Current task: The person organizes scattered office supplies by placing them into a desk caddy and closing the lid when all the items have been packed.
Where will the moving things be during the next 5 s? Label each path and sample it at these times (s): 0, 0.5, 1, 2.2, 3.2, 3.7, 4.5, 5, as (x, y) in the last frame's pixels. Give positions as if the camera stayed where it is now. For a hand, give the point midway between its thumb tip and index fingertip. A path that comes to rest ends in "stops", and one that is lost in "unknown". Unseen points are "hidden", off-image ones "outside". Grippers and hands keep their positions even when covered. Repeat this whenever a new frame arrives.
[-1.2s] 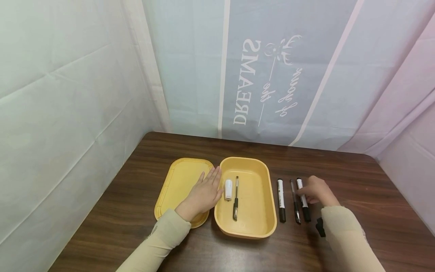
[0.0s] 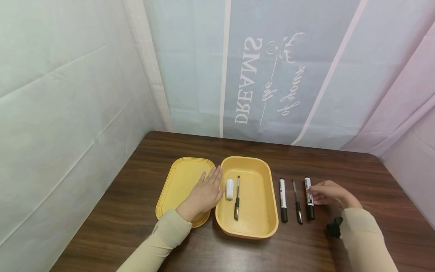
white marker with black cap: (309, 198) (312, 197) (315, 194) (315, 196) (317, 187) (306, 180) (282, 180) (266, 184)
right hand: (313, 194) (316, 192) (320, 189) (321, 192) (322, 182) (310, 176) (285, 177) (267, 181)

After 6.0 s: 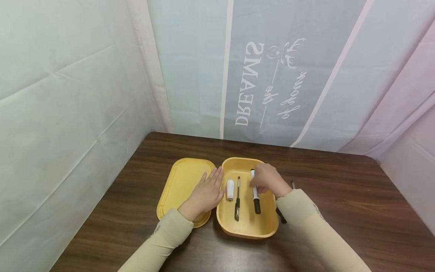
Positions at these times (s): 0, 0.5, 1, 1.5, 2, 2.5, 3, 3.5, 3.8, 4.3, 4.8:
white marker with black cap: (255, 191) (247, 191) (247, 197) stops
right hand: (258, 187) (251, 186) (250, 190) (249, 192) (249, 192) (248, 188) (246, 187) (247, 176) (252, 173) (265, 173) (283, 178)

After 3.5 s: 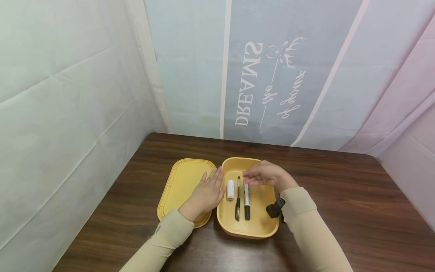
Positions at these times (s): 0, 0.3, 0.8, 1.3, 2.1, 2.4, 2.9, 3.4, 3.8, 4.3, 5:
right hand: (247, 176) (252, 173) (265, 173) (283, 177) (304, 190) (306, 191) (302, 198) stops

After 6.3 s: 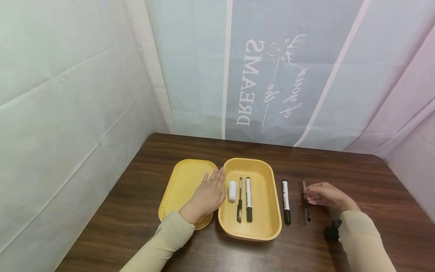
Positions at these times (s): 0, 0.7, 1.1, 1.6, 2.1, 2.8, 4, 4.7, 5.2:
clear gel pen with black grip: (306, 200) (308, 199) (309, 199) (309, 199) (312, 198) (310, 194) (280, 176) (263, 177) (256, 186)
right hand: (310, 193) (314, 191) (315, 190) (315, 191) (316, 191) (313, 186) (280, 169) (263, 170) (258, 178)

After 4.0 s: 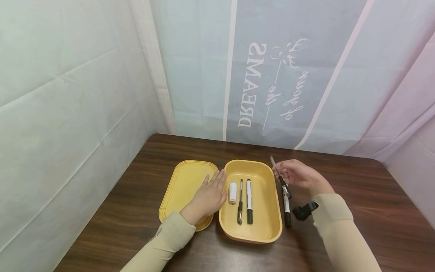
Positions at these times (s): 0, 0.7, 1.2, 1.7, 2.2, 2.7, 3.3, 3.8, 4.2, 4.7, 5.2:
clear gel pen with black grip: (281, 178) (264, 178) (256, 187) (260, 195) (259, 201) stops
right hand: (281, 170) (264, 171) (259, 179) (262, 185) (262, 190) (262, 194) (262, 196) (261, 195) (262, 194) (261, 192) (259, 186)

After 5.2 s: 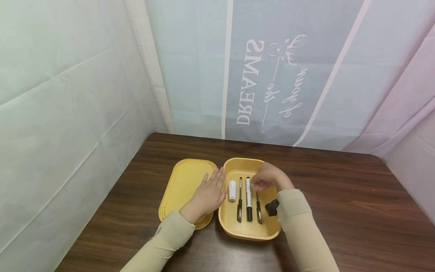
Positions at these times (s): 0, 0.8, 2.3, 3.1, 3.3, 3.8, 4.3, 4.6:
right hand: (257, 184) (270, 163) (293, 182) (294, 191) stops

